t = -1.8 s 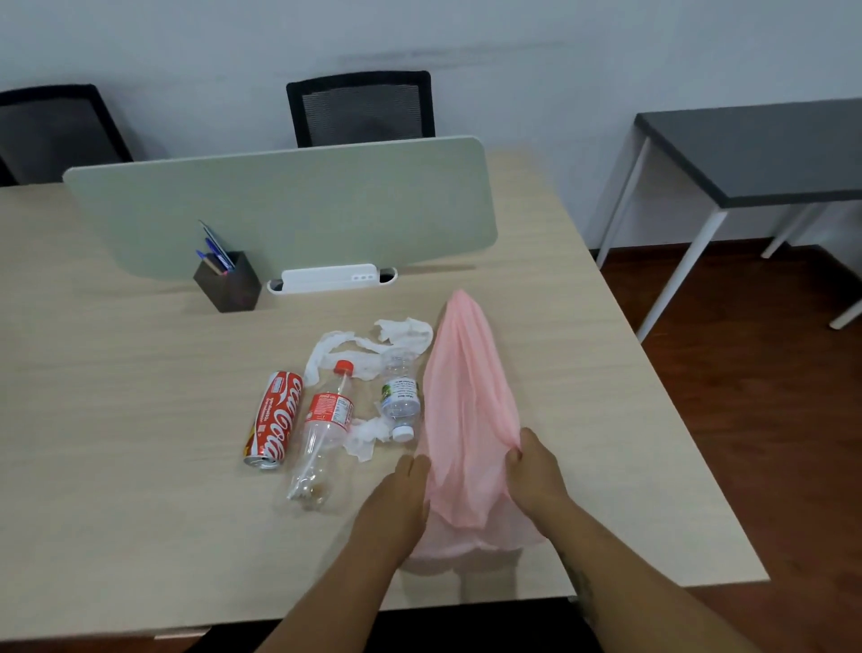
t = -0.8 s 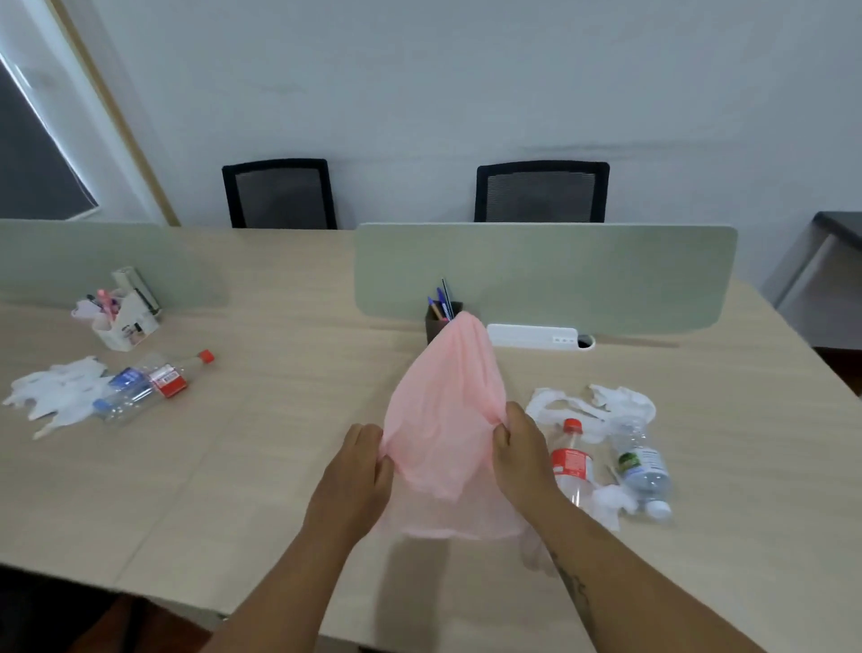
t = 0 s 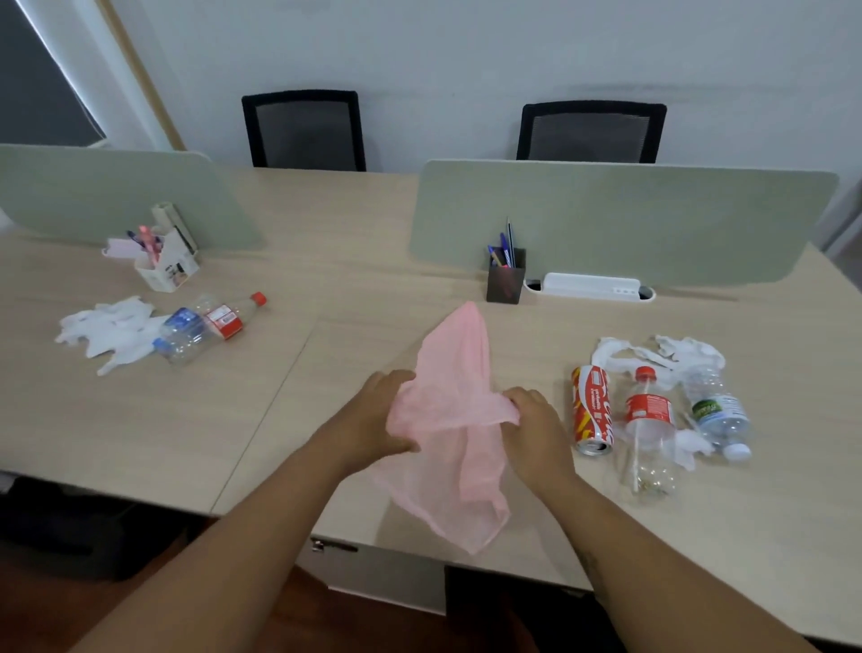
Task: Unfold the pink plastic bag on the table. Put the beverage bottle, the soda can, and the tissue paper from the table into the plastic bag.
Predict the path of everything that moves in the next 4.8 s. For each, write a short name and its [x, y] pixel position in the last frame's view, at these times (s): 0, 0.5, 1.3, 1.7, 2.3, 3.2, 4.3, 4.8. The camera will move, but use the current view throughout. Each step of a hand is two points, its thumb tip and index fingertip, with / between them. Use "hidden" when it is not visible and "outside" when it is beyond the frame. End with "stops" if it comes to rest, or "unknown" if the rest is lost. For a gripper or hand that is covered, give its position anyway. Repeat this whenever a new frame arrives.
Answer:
pink plastic bag: [451, 431] [449, 438] [379, 404] [375, 367] [389, 348] [462, 365] [412, 357] [429, 346]
clear bottle with red label: [649, 428] [649, 428] [649, 428] [649, 428] [649, 428] [656, 402] [451, 381] [451, 381]
red soda can: [591, 409] [591, 409] [591, 409] [591, 409] [591, 409] [591, 409] [586, 397] [526, 396]
left hand: [427, 446]/[414, 378] [405, 368]/[398, 369] [367, 369]/[358, 326] [341, 320]/[326, 278] [365, 273]/[355, 277] [470, 292]/[457, 310] [415, 331]/[418, 344] [430, 311]/[438, 322]
right hand: [506, 418]/[496, 404] [489, 396]/[519, 358] [446, 345]/[447, 338] [460, 338]/[457, 335] [479, 332]/[480, 340] [629, 457]/[686, 434] [551, 424]/[574, 421] [518, 438]/[548, 401]

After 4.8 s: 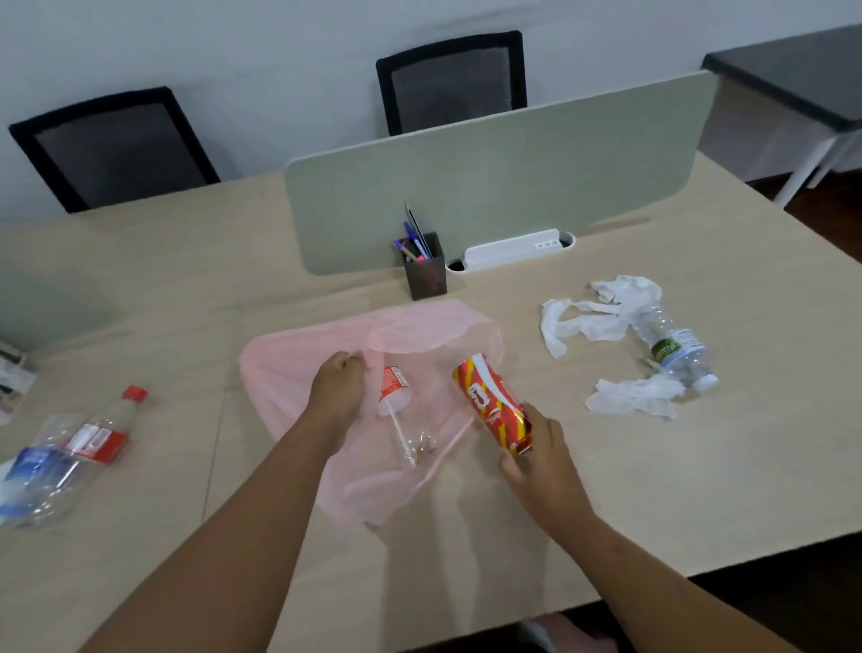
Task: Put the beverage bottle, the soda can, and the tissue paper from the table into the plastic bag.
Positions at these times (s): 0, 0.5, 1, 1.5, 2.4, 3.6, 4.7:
pink plastic bag: [370, 397] [379, 394] [374, 380] [384, 366] [343, 392] [396, 353] [395, 343]
red soda can: [493, 403] [435, 384] stops
water bottle with green label: [673, 349] [673, 349] [673, 349] [673, 349] [673, 349] [539, 360] [396, 380]
small white tissue: [636, 396] [636, 396] [602, 383] hidden hidden hidden hidden
long white tissue: [579, 323] [579, 323] [579, 323] [567, 320] [359, 398] hidden hidden
left hand: [356, 356]/[371, 365] [372, 360]/[385, 370] [418, 369]/[422, 376] [424, 354]/[427, 372] [288, 336]/[308, 342] [410, 281]/[414, 309] [414, 295]/[413, 302]
right hand: [503, 459]/[520, 405] [473, 408]/[482, 387] [617, 401]/[607, 396] [538, 336]/[550, 316] [336, 420]/[346, 381] [545, 390]/[551, 338] [598, 314]/[606, 297]

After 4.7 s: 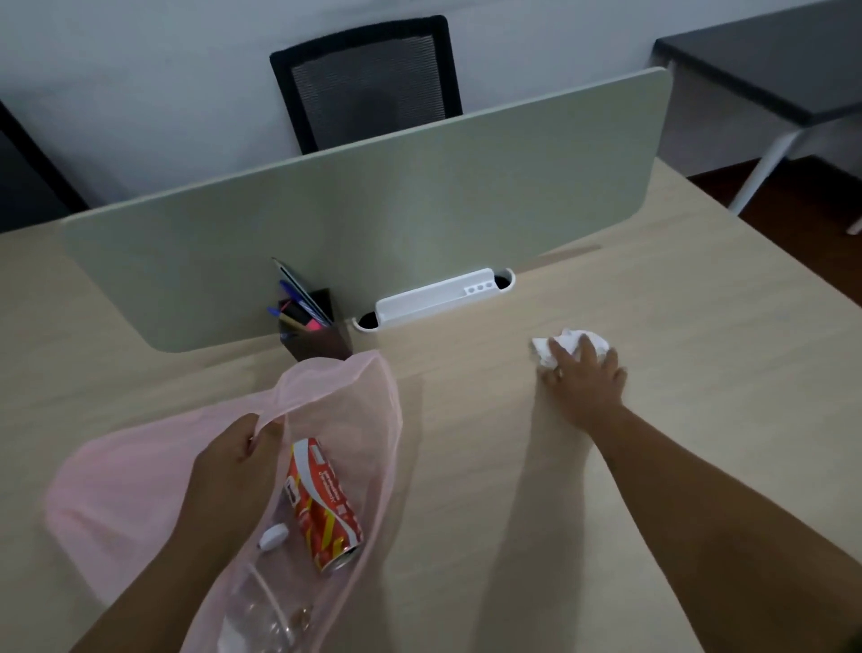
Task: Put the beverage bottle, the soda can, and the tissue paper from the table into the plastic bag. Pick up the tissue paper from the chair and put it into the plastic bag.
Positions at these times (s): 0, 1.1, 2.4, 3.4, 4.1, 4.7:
pink plastic bag: [236, 498] [147, 594] [353, 636] [364, 628] [487, 650] [584, 618]
crumpled white tissue: [571, 347] [88, 619] hidden hidden hidden hidden
left hand: [267, 416]/[275, 417] outside outside outside outside outside
right hand: [546, 378]/[555, 354] [362, 467]/[374, 468] outside unknown

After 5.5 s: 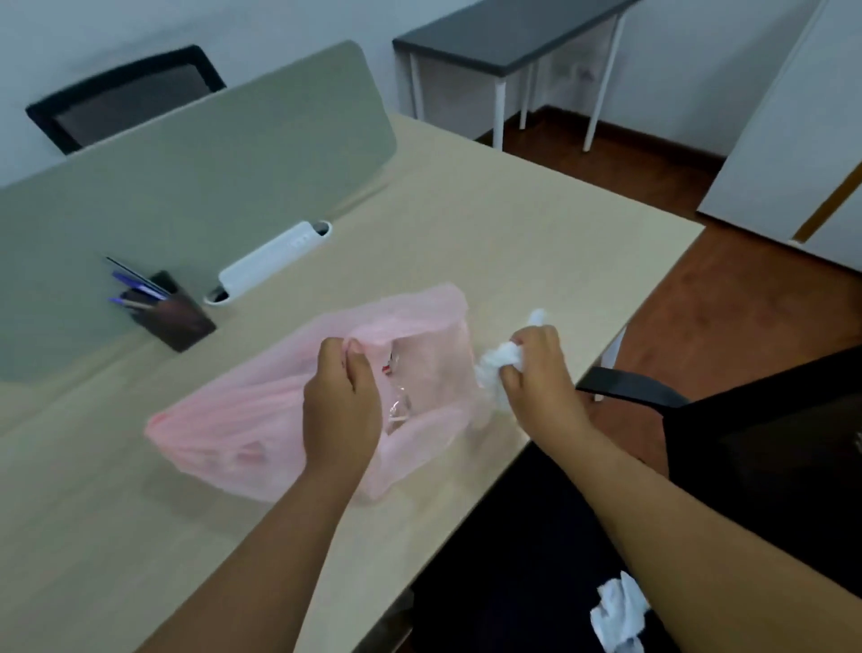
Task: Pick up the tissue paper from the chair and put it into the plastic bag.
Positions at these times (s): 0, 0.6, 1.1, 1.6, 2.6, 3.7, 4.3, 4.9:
pink plastic bag: [330, 397] [309, 398] [420, 383] [440, 378] [278, 386] [389, 449] [388, 478] [392, 482]
black mesh office chair: [660, 512] [660, 512] [660, 512] [660, 512] [660, 512] [756, 591] [680, 536] [662, 490]
crumpled white tissue: [620, 613] [620, 613] [624, 621] [597, 617] [344, 372] hidden hidden hidden
left hand: [351, 344]/[359, 366] [367, 360]/[369, 377] [488, 400]/[480, 400] [496, 383]/[483, 385] [259, 310]/[274, 339] [382, 414]/[371, 434] [292, 483]/[291, 501] [269, 484]/[267, 495]
right hand: [511, 365]/[509, 348] [449, 387]/[460, 357] [615, 607]/[638, 545] [598, 631]/[615, 629] [358, 403]/[362, 328] outside [856, 453]/[833, 463] [771, 413]/[788, 453]

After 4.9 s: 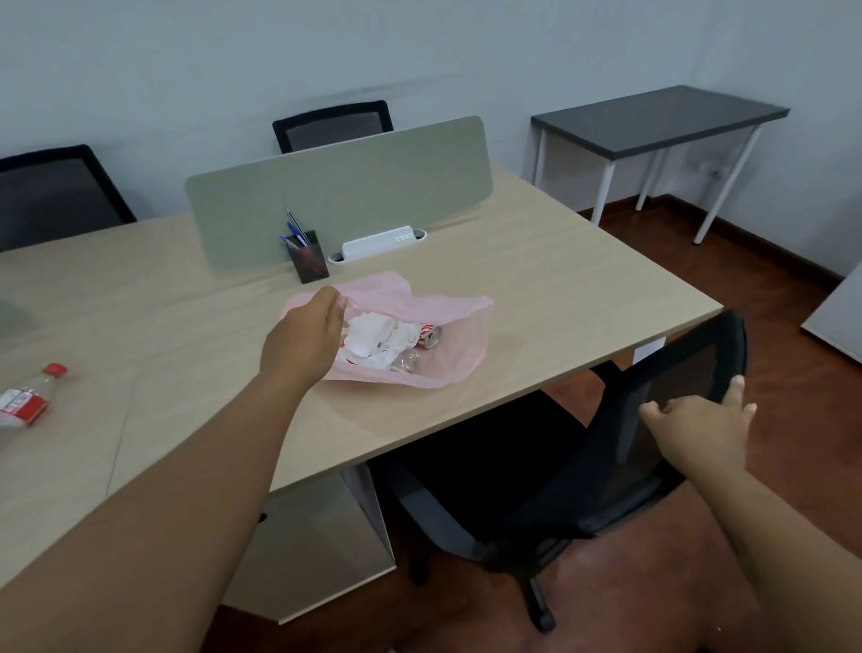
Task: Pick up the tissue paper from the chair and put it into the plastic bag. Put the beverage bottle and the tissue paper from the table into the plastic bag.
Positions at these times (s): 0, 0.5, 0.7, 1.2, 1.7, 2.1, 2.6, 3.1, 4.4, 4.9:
pink plastic bag: [391, 334] [388, 342] [380, 341] [347, 339] [292, 350] [210, 347] [177, 351] [172, 360] [177, 350] [160, 361]
black mesh office chair: [579, 458] [537, 446] [524, 448] [486, 453] [450, 441] hidden hidden hidden hidden hidden
left hand: [338, 300]/[334, 312] [313, 302]/[312, 314] [299, 298]/[297, 312] [270, 281]/[267, 295] [207, 269]/[207, 280] [71, 288]/[76, 301] outside outside outside outside
right hand: [656, 406]/[666, 442] [502, 404]/[523, 434] [492, 412]/[518, 440] [463, 413]/[493, 446] [355, 318]/[359, 317] [244, 270]/[247, 273] [150, 283]/[156, 290] [146, 284]/[154, 292] [140, 297]/[144, 306] [135, 297]/[145, 305]

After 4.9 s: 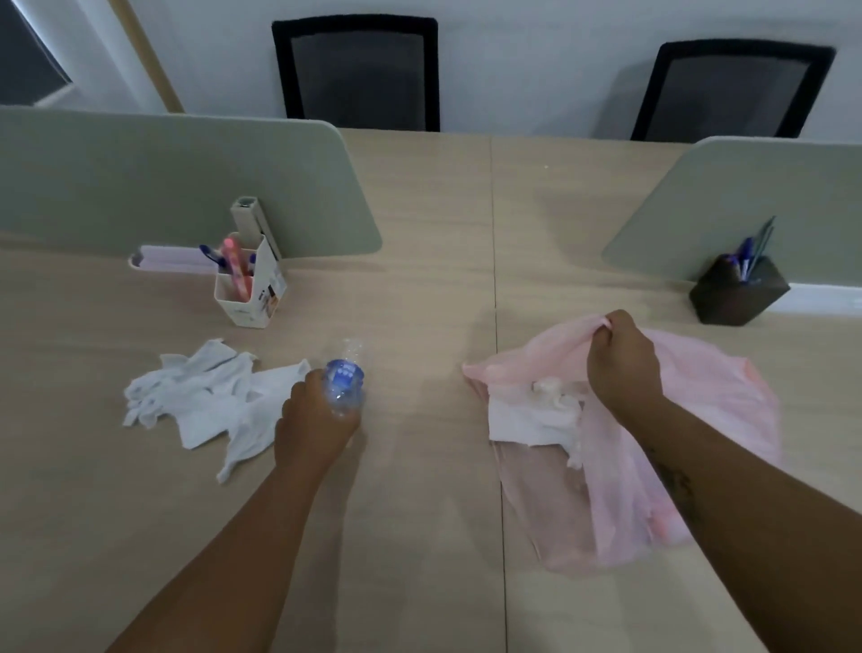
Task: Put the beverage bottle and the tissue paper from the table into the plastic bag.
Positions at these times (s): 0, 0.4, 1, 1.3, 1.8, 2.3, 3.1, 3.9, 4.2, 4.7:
pink plastic bag: [620, 438] [638, 436] [638, 451] [582, 418] [527, 406] [553, 406] [497, 413] [535, 398] [558, 392] [554, 381]
water bottle with blue label: [343, 380] [531, 421] [572, 397] [572, 397] [572, 397] hidden hidden hidden hidden hidden
large white tissue: [232, 408] [232, 408] [232, 408] [232, 408] [273, 393] [466, 361] [450, 376] stops
twisted white tissue: [164, 381] [164, 381] [164, 381] [164, 381] [164, 381] [164, 381] [164, 381] [485, 352] [508, 359] [508, 359]
left hand: [361, 399]/[333, 383] [528, 452]/[504, 421] [427, 407]/[404, 388] [315, 425]/[256, 373] [287, 401]/[272, 393] [544, 383]/[522, 376] [281, 391]/[208, 356] [502, 372]/[491, 382] [494, 342]/[477, 319] [429, 311]/[432, 331]
right hand: [608, 322]/[600, 331] [704, 322]/[699, 332] [616, 342]/[603, 352] [490, 328]/[477, 337] [481, 315]/[471, 323] [611, 317]/[596, 326] [439, 329]/[437, 337] [575, 298]/[565, 307] [660, 303]/[646, 305] [678, 297]/[669, 302]

